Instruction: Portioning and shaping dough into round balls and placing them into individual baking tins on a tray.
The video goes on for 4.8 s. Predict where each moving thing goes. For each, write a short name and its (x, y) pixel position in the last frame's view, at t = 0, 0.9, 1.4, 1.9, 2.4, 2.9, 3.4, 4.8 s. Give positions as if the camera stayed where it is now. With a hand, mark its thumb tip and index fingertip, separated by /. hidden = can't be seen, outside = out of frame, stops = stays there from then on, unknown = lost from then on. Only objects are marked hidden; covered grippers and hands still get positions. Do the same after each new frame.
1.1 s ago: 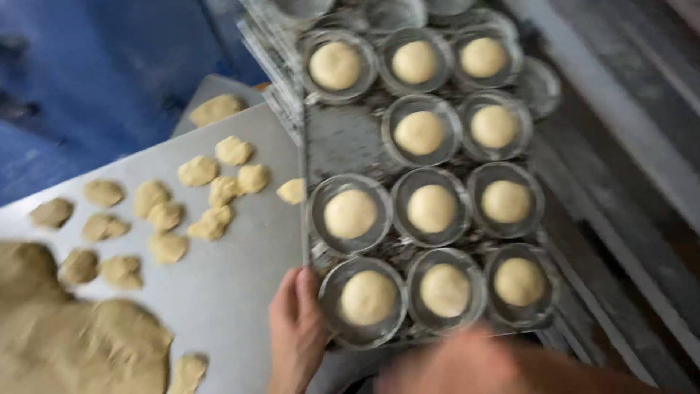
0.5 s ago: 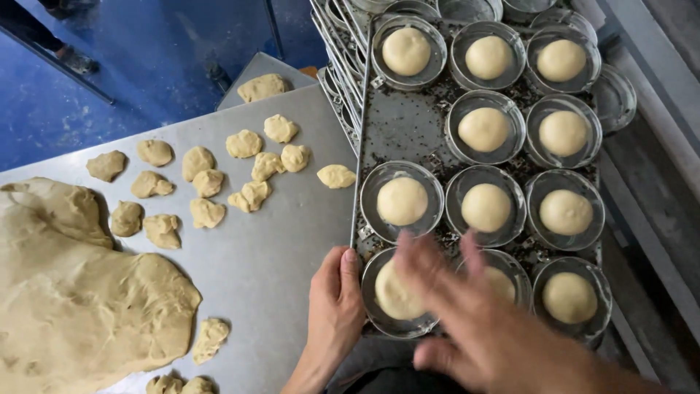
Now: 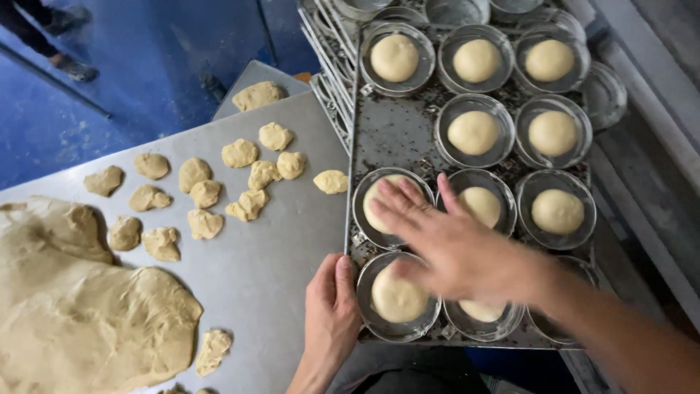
left hand: (347, 260)/(358, 273) (349, 254)/(360, 269) (349, 253)/(358, 266) (349, 255)/(358, 267) (342, 258)/(352, 267) (343, 246)/(354, 258) (355, 248)/(362, 268) (348, 261)/(351, 269)
right hand: (397, 270)/(381, 188) (571, 257)/(587, 189) (551, 158)/(576, 102) (460, 173)/(471, 110) (486, 40)/(467, 26) (568, 38)/(546, 31) (474, 365)/(494, 274) (608, 286)/(554, 293)

